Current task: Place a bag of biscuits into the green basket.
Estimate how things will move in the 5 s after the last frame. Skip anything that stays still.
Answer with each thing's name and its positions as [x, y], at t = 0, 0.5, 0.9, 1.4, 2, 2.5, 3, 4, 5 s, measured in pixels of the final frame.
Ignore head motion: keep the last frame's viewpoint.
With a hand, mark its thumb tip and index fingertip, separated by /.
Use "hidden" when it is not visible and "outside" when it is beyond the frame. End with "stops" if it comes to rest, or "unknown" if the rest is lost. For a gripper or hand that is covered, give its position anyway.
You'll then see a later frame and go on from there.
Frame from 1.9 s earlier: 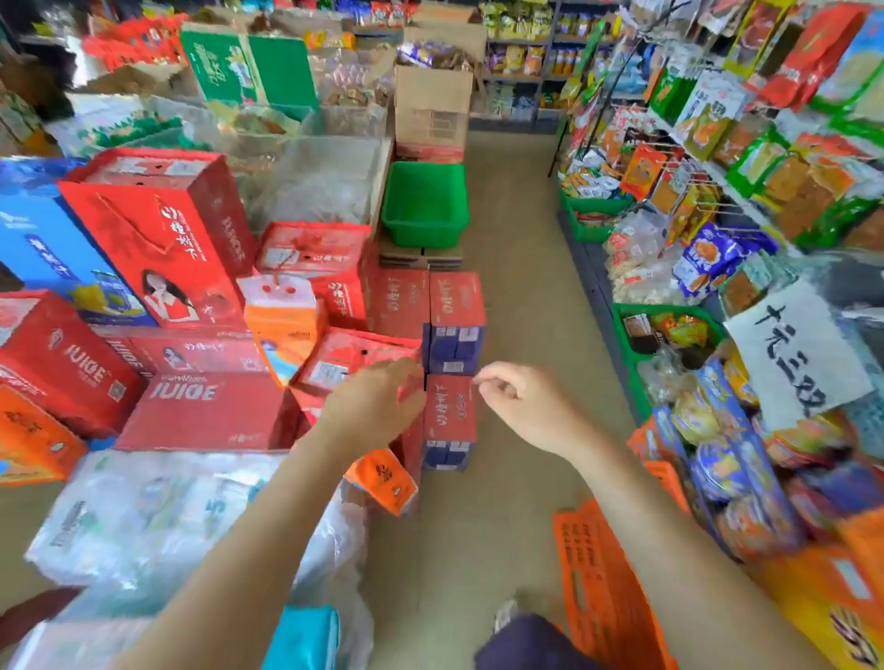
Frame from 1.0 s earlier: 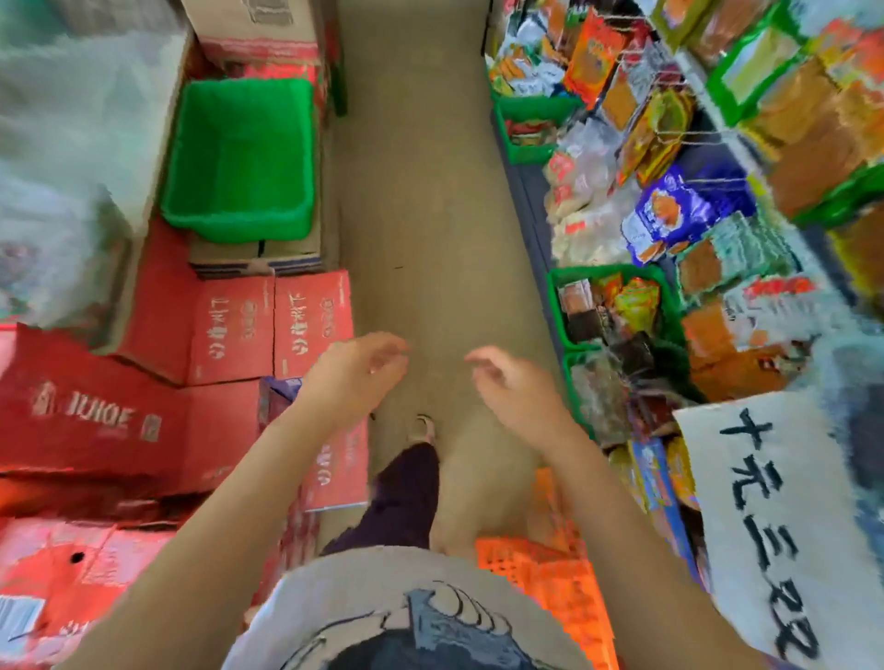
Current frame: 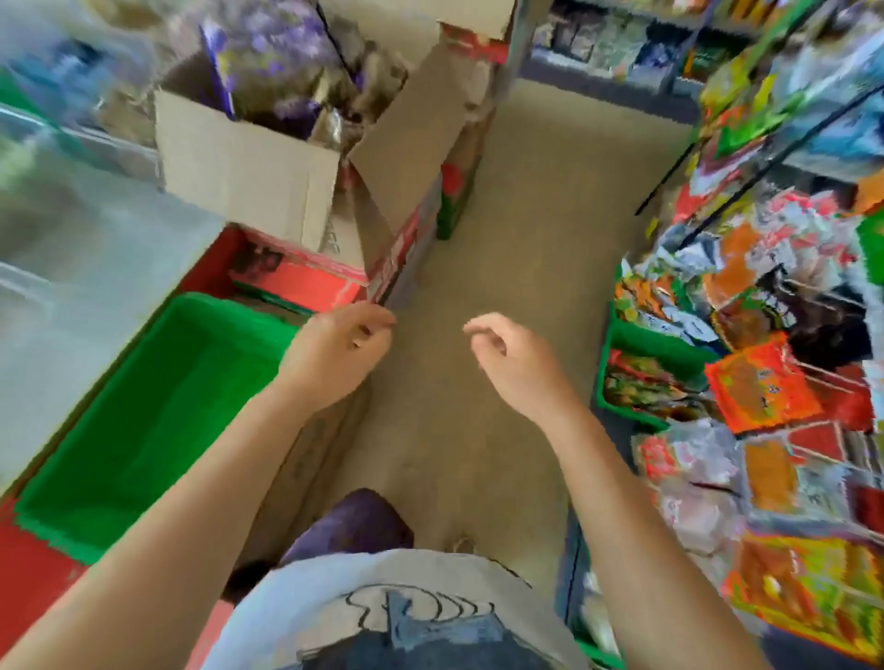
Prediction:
purple and gold biscuit bag: [274, 58] [274, 58] [268, 72] [275, 74] [285, 88] [285, 88] [285, 88] [284, 71] [109, 310]
small wrapped biscuit pack: hidden hidden [372, 55] outside outside [83, 249] [126, 292] [134, 291] [134, 291]
left hand: [381, 337]/[393, 325] [331, 75]/[316, 45] [334, 38]/[308, 7] outside [141, 71]/[121, 59] [72, 275]/[36, 273] [84, 273]/[34, 274] [250, 50]/[211, 50] [38, 311]/[45, 326]
right hand: [483, 337]/[463, 330] [400, 102]/[388, 101] [368, 60]/[359, 33] outside outside [92, 234]/[82, 241] [118, 287]/[122, 285] [296, 50]/[311, 12] [106, 284]/[113, 280]

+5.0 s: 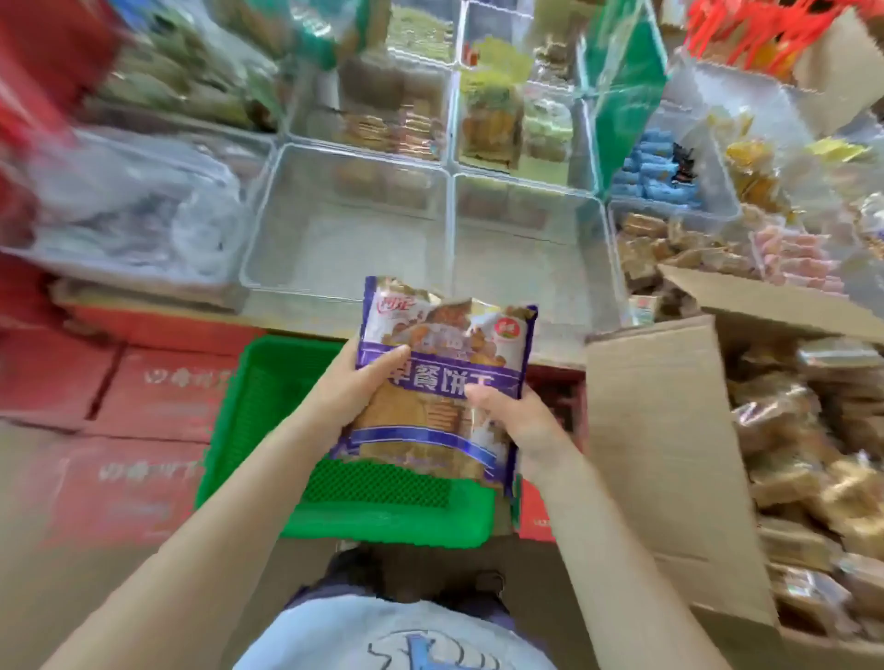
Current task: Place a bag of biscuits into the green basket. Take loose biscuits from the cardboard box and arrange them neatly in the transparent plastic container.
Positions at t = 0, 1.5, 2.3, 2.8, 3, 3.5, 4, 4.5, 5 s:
purple and gold biscuit bag: [437, 383] [332, 429] stops
small wrapped biscuit pack: hidden hidden outside outside outside [517, 313] [498, 280] [471, 312] [473, 308]
left hand: [409, 350]/[400, 346] [429, 363]/[438, 360] [781, 450]/[765, 431] outside [860, 445]/[871, 401] [429, 323]/[440, 308] [412, 296]/[402, 315] [413, 297]/[402, 313] [426, 303]/[426, 297]
right hand: [460, 391]/[468, 377] [456, 365]/[443, 367] [874, 532]/outside outside outside [524, 330]/[525, 312] [509, 288]/[505, 272] [466, 303]/[469, 306] [507, 287]/[499, 288]

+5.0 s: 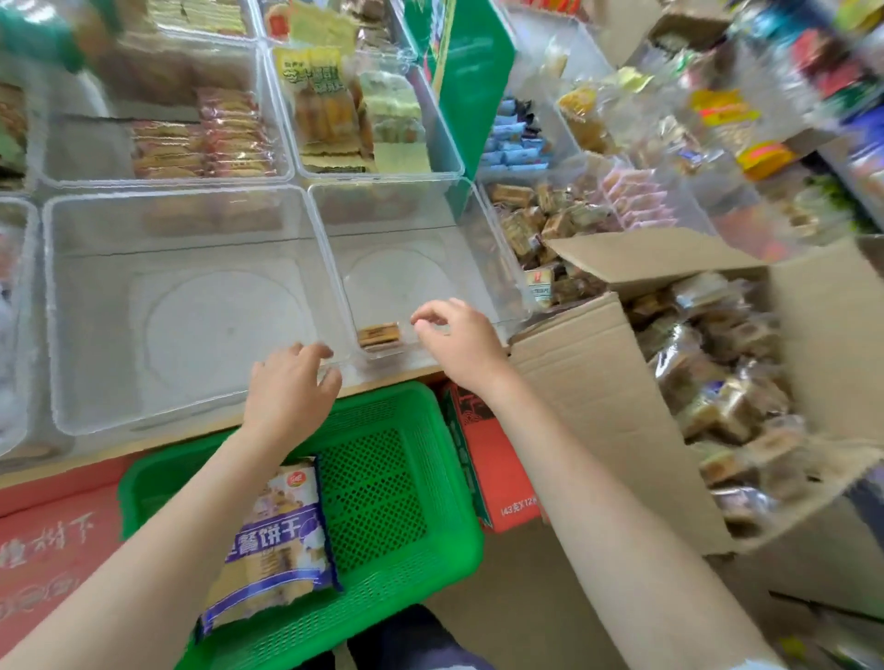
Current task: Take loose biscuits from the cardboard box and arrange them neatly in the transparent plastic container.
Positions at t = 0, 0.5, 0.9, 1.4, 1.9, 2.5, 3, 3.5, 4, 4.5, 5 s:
small wrapped biscuit pack: hidden hidden [750, 402] [635, 300] [395, 303] [376, 318] stops
small wrapped biscuit pack: hidden hidden hidden hidden hidden hidden [676, 374] [681, 376] [481, 255] [375, 316] [374, 300]
left hand: [336, 363]/[330, 351] [694, 375]/[697, 360] [708, 375]/[689, 340] [668, 312]/[626, 281] [386, 336]/[352, 310] [381, 335]/[347, 311] [671, 369]/[618, 307] [664, 378]/[609, 324] [400, 313]/[349, 291] [414, 336]/[351, 282] [445, 309]/[411, 293]
right hand: [424, 323]/[413, 323] [736, 368]/[737, 347] [755, 387]/[762, 378] [659, 312]/[645, 285] [413, 302]/[403, 289] [386, 308]/[382, 283] [691, 335]/[672, 320] [690, 380]/[683, 354] [485, 269]/[482, 244] [367, 305]/[366, 300] [465, 288]/[456, 299]

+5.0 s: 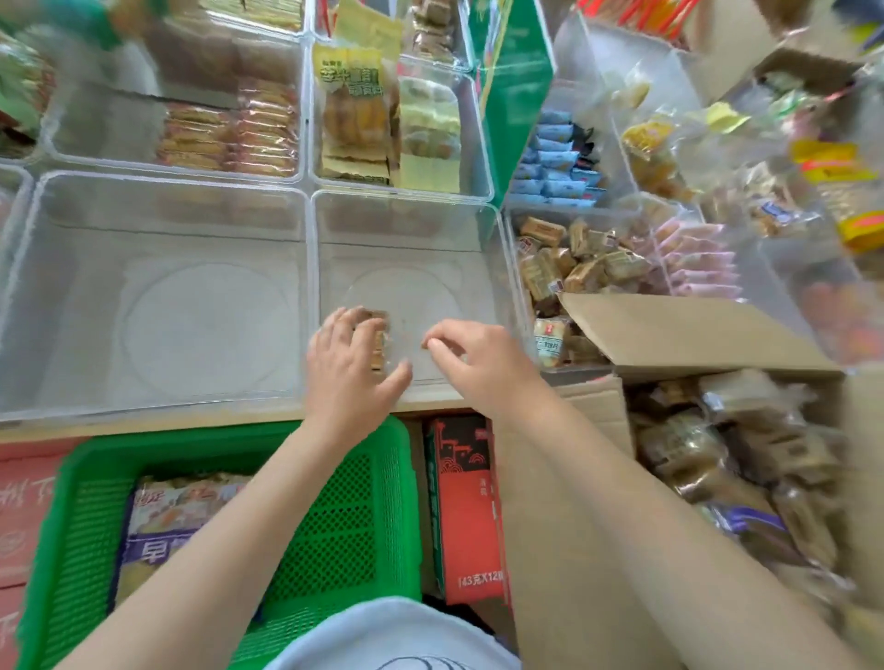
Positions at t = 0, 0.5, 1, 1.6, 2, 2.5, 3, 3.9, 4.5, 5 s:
small wrapped biscuit pack: hidden hidden [622, 443] [542, 352] [386, 289] [360, 308] stops
small wrapped biscuit pack: hidden hidden hidden hidden hidden hidden hidden [653, 452] [745, 403] [400, 265]
left hand: [410, 358]/[385, 329] [684, 525]/[634, 401] [675, 522]/[639, 401] [542, 381]/[543, 340] [363, 338]/[310, 283] [361, 342]/[307, 286] [361, 344]/[312, 287] [663, 493]/[597, 396] [583, 419]/[563, 396] [337, 344]/[287, 299]
right hand: [435, 339]/[426, 348] [639, 485]/[634, 432] [615, 466]/[636, 407] [573, 329]/[543, 340] [397, 285]/[412, 283] [360, 304]/[366, 302] [374, 317]/[366, 289] [664, 476]/[674, 412] [752, 420]/[736, 408] [408, 260]/[419, 269]

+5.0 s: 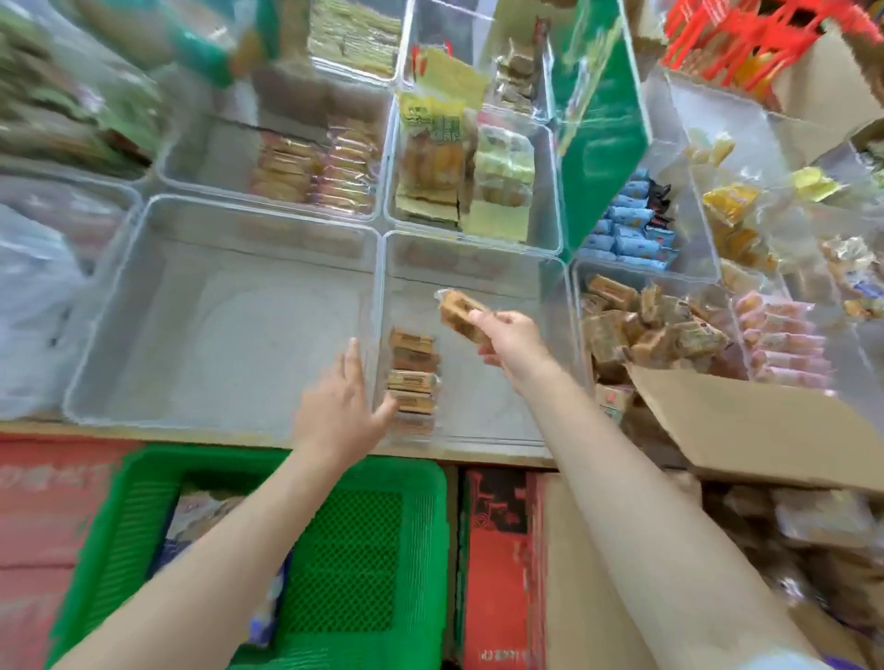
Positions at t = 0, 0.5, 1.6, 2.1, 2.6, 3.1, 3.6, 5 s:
small wrapped biscuit pack: [463, 315] [413, 325] stops
small wrapped biscuit pack: hidden hidden [735, 604] [775, 629] [656, 492] [455, 299] [409, 312] [413, 305]
small wrapped biscuit pack: [822, 518] [822, 518] [822, 518] [822, 518] [822, 518] [822, 518] hidden [836, 554]
left hand: [390, 388]/[349, 335] [393, 386]/[354, 332] [722, 608]/[679, 479] [737, 615]/[676, 477] [631, 487]/[638, 443] [401, 369]/[368, 318] [396, 370]/[365, 315] [730, 577]/[702, 475]
right hand: [471, 311]/[480, 320] [413, 335]/[418, 316] [719, 612]/[754, 551] [776, 626]/[782, 587] [689, 495]/[687, 469] [460, 312]/[471, 303] [424, 312]/[414, 300] [810, 580]/[810, 538]

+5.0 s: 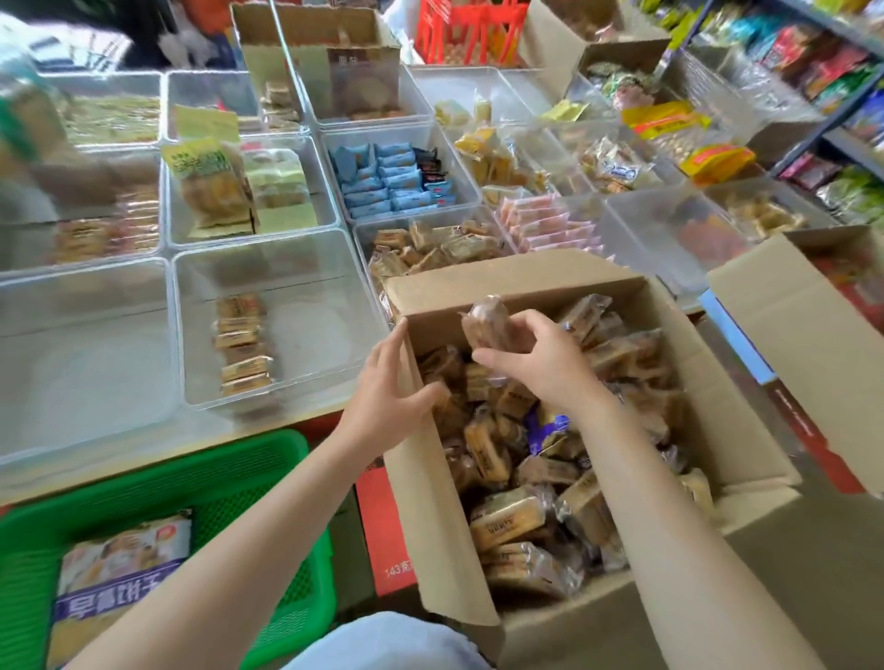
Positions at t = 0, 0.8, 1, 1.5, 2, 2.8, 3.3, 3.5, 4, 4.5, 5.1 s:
small wrapped biscuit pack: [492, 327] [234, 293] [241, 276] [236, 298] stops
small wrapped biscuit pack: hidden hidden hidden hidden hidden hidden hidden hidden [484, 451] [490, 423] [331, 338]
left hand: [440, 378]/[407, 319] [199, 301]/[171, 293] [207, 343]/[166, 322] [210, 337]/[165, 321] [208, 336]/[165, 321] [208, 337]/[165, 320] [208, 340]/[162, 322] [266, 339]/[255, 312] [454, 424]/[447, 362] [447, 427]/[445, 364] [321, 327]/[328, 339]
right hand: [474, 350]/[494, 330] [237, 305]/[248, 290] [244, 289]/[250, 274] [209, 303]/[249, 286] [220, 315]/[246, 296] [236, 311]/[235, 293] [232, 284]/[222, 290] [272, 259]/[254, 261] [489, 428]/[490, 411] [476, 435]/[485, 418] [339, 336]/[342, 314]

